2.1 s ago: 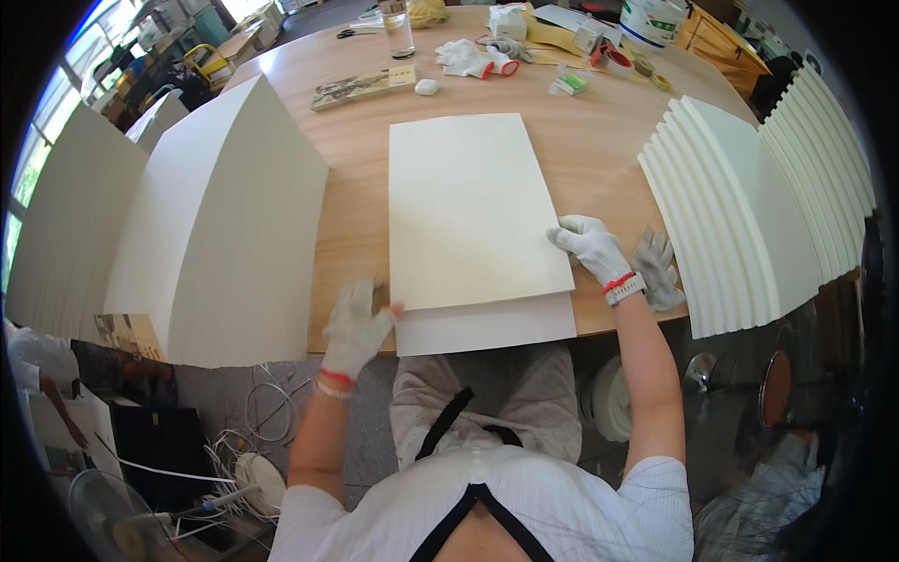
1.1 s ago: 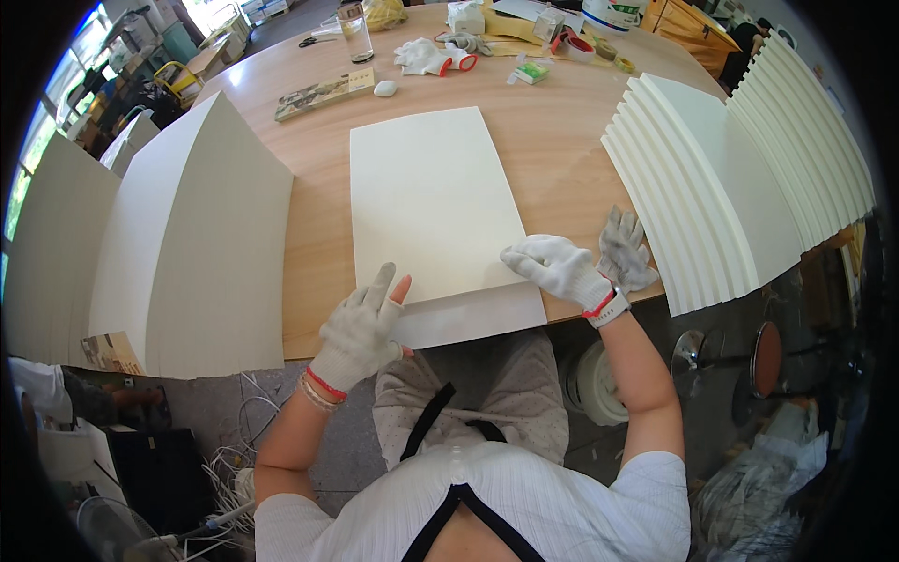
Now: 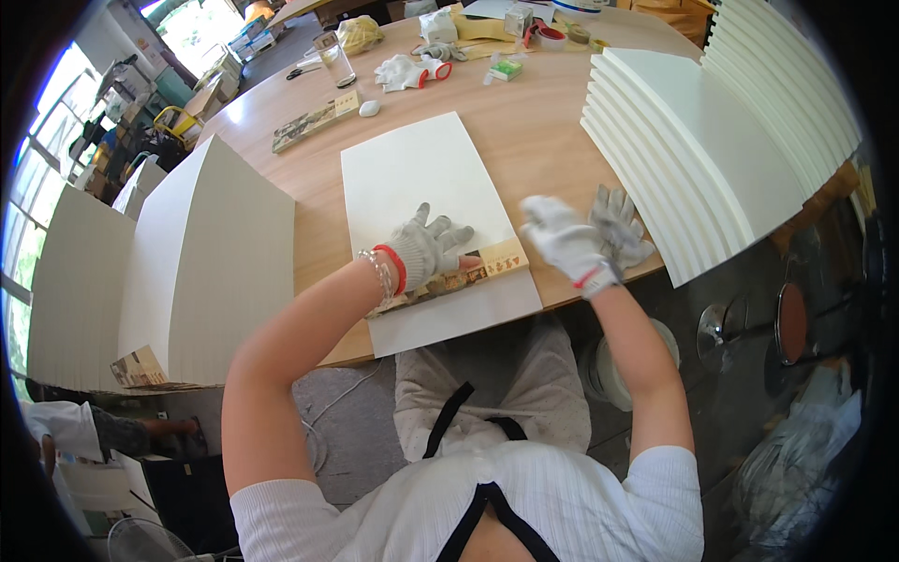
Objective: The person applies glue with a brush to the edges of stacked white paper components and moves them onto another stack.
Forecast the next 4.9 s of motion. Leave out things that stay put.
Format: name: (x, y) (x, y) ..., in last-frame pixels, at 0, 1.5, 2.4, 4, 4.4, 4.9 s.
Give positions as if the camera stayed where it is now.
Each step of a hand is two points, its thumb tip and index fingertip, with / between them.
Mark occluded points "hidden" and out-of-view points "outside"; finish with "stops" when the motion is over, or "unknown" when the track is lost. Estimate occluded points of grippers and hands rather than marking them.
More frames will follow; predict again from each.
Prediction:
white paper pad with printed spine strip: (427, 208) (408, 206) (110, 303) (146, 287) (140, 278) (140, 278)
left hand: (428, 268)/(473, 257) (405, 299)/(448, 305) (165, 341)/(134, 323) (196, 375)/(166, 378) (183, 373)/(185, 360) (369, 362)/(316, 349)
right hand: (537, 225)/(542, 204) (487, 201)/(484, 207) (293, 134)/(286, 122) (246, 104)/(250, 100) (287, 78)/(287, 83) (540, 145)/(518, 155)

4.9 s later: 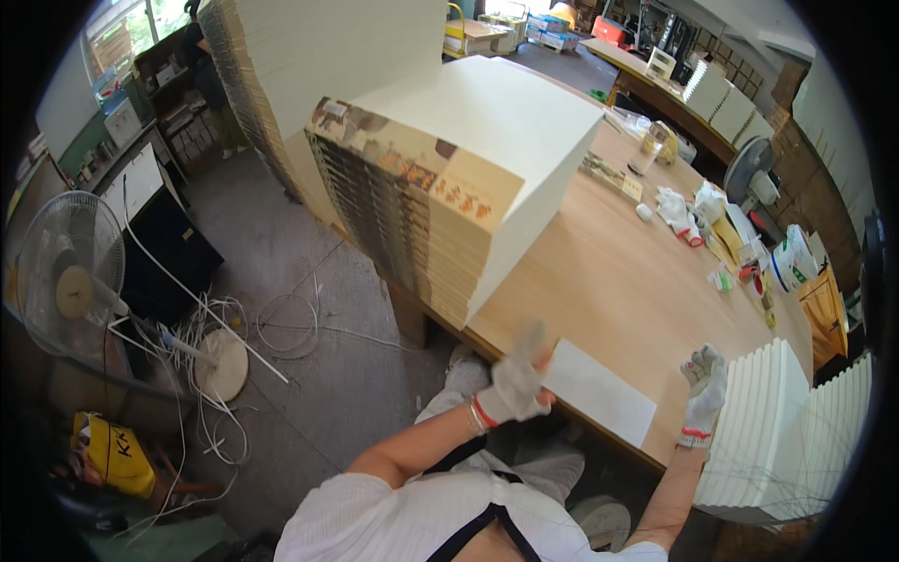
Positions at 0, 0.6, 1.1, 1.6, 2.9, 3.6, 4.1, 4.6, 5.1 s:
wooden-handled glue brush: hidden (592, 560) (592, 560) (592, 560) (586, 547) (592, 539) (578, 546) (563, 556) outside
round white bucket lid: (601, 523) (601, 523) (601, 523) (601, 523) (598, 537) (646, 513) (620, 509) (624, 509) (615, 515)
left hand: (536, 379)/(519, 333) (499, 375)/(465, 331) (346, 221)/(339, 210) (354, 207)/(331, 189) (551, 534)/(561, 532) (613, 514)/(615, 505) (583, 515)/(586, 506) (587, 516)/(591, 507) (574, 527)/(580, 522)
right hand: (724, 360)/(706, 351) (708, 500)/(700, 482) (681, 514)/(674, 498) (671, 538)/(669, 520) (589, 560)/(584, 558) (588, 543)/(588, 541) (586, 561)/(582, 557) (574, 557)/(569, 558) outside

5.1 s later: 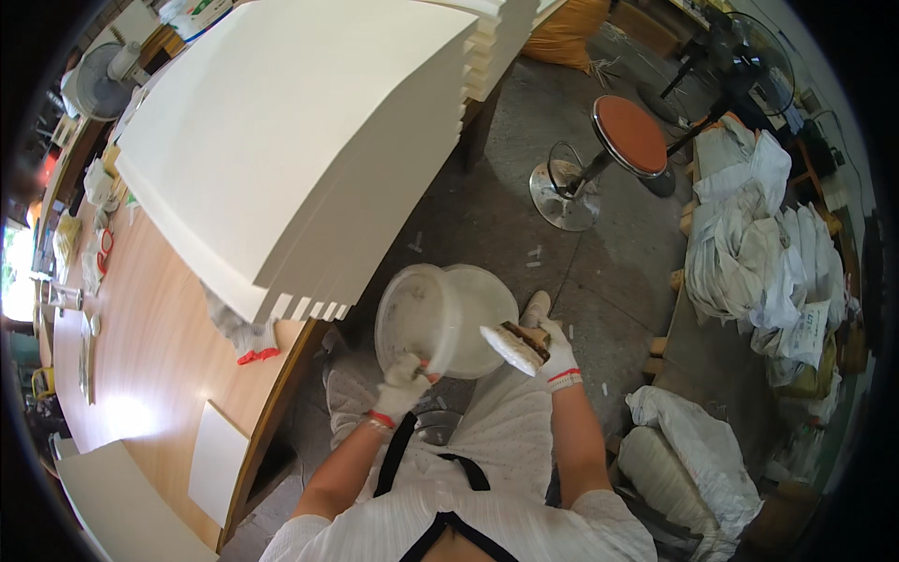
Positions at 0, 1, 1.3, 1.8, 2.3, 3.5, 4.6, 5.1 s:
wooden-handled glue brush: (523, 344) (368, 303) (459, 158) (410, 188) (342, 341) (334, 244) (347, 351) (479, 172)
round white bucket lid: (417, 326) (467, 322) stops
left hand: (433, 376)/(427, 366) (292, 344)/(288, 327) (229, 318)/(224, 298) (214, 137)/(245, 97) (252, 128)/(274, 88) (268, 127)/(290, 92) (255, 122)/(272, 89) (249, 120)/(274, 82)
right hand: (541, 318)/(522, 321) (422, 334)/(422, 325) (466, 219)/(475, 211) (431, 250)/(428, 241) (396, 359)/(398, 352) (373, 343)/(372, 344) (384, 371)/(378, 363) (497, 221)/(510, 207)

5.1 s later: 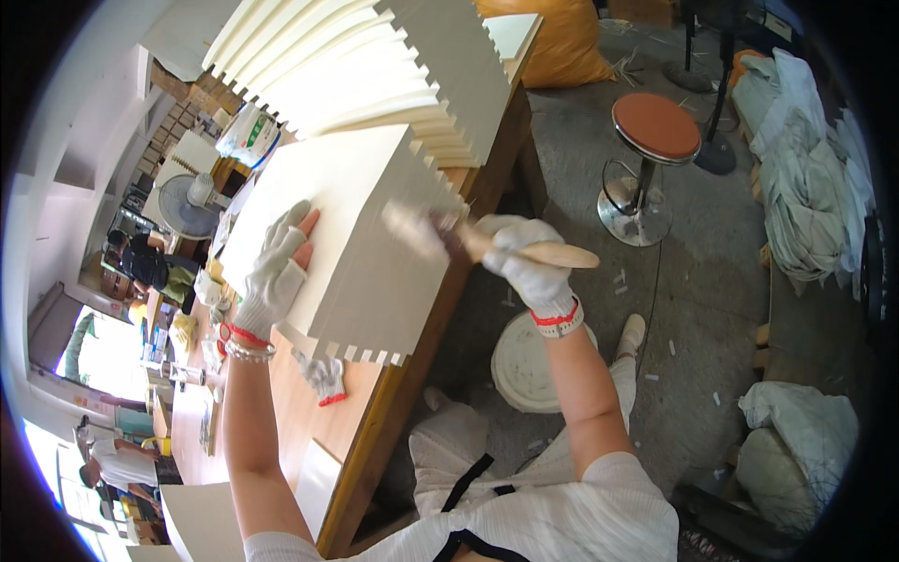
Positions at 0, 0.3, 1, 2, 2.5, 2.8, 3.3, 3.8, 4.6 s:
wooden-handled glue brush: (457, 235) (491, 142) (425, 208) (438, 284) (511, 175) (502, 174) (504, 152) (435, 166) (443, 154)
right hand: (482, 266)/(485, 252) (500, 186)/(502, 174) (483, 194)/(484, 189) (485, 269)/(485, 263) (508, 209)/(510, 200) (505, 202)/(510, 197) (503, 190)/(508, 184) (481, 168)/(477, 159) (486, 158)/(490, 150)

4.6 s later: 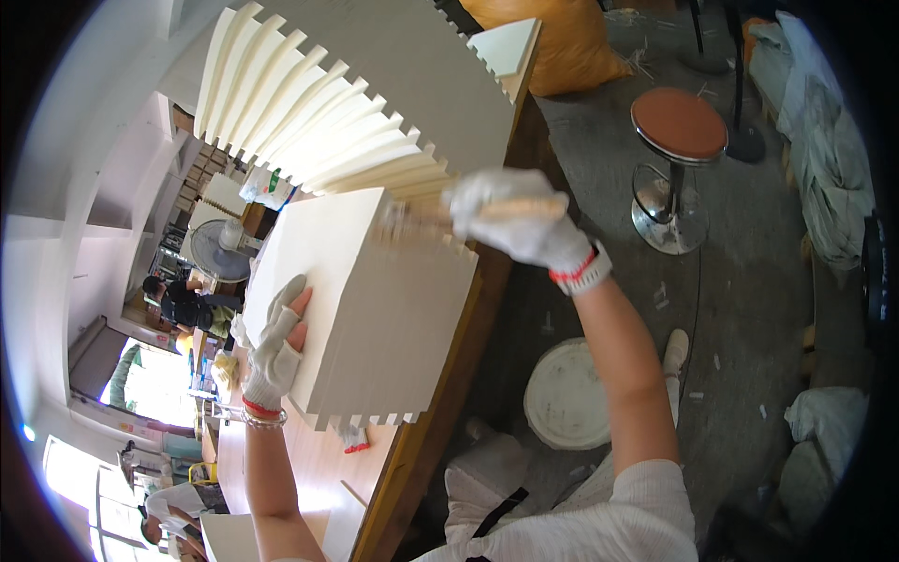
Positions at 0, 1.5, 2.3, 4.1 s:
wooden-handled glue brush: (421, 218) (498, 275) (482, 302) (431, 317)
left hand: (300, 322)/(305, 292) (288, 329)/(296, 295) (285, 331)/(287, 296) (305, 309)/(309, 279)
right hand: (470, 214)/(473, 205) (522, 282)/(525, 273) (515, 295)/(517, 286) (456, 363)/(454, 351)

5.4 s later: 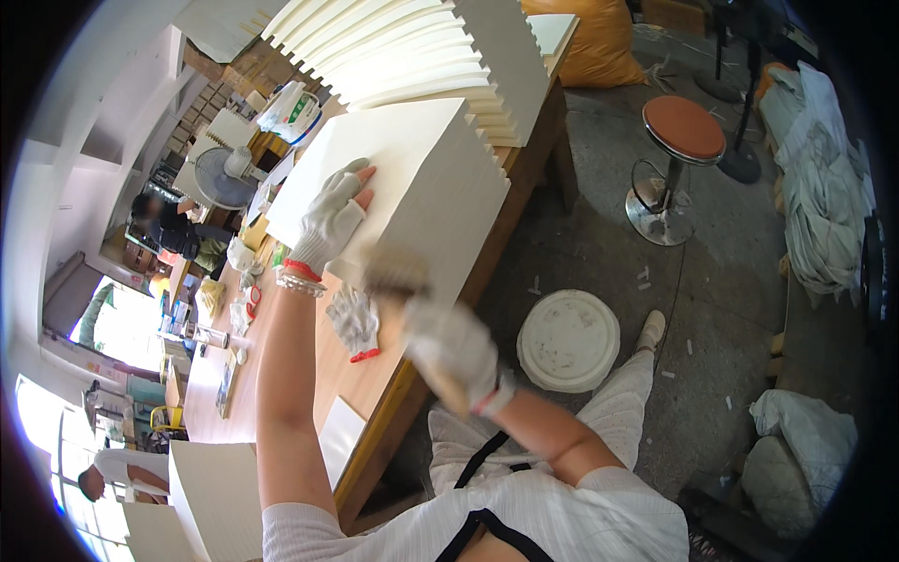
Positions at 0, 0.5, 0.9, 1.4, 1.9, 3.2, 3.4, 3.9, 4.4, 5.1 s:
white paper pad: (365, 169) (365, 169) (365, 169) (365, 169) (365, 169) (372, 148) (327, 165) (288, 397) (299, 398) (299, 403)
wooden-handled glue brush: (400, 292) (384, 391) (499, 125) (520, 204) (456, 359) (600, 312) (600, 312) (600, 312) hidden hidden
left hand: (367, 194)/(371, 174) (365, 196)/(369, 176) (364, 200)/(367, 180) (361, 201)/(364, 180) (353, 195)/(357, 183) (323, 192)/(340, 192) (297, 220)/(305, 216) (280, 443)/(282, 426) (302, 446)/(306, 444) (340, 490)/(321, 480)
right hand: (424, 338)/(416, 333) (423, 410)/(406, 402) (524, 136)/(531, 126) (539, 213)/(546, 202) (493, 366)/(493, 363) (548, 346)/(544, 342) (500, 367)/(490, 361) (318, 357)/(329, 359) (326, 370)/(335, 366) (329, 376)/(340, 368)

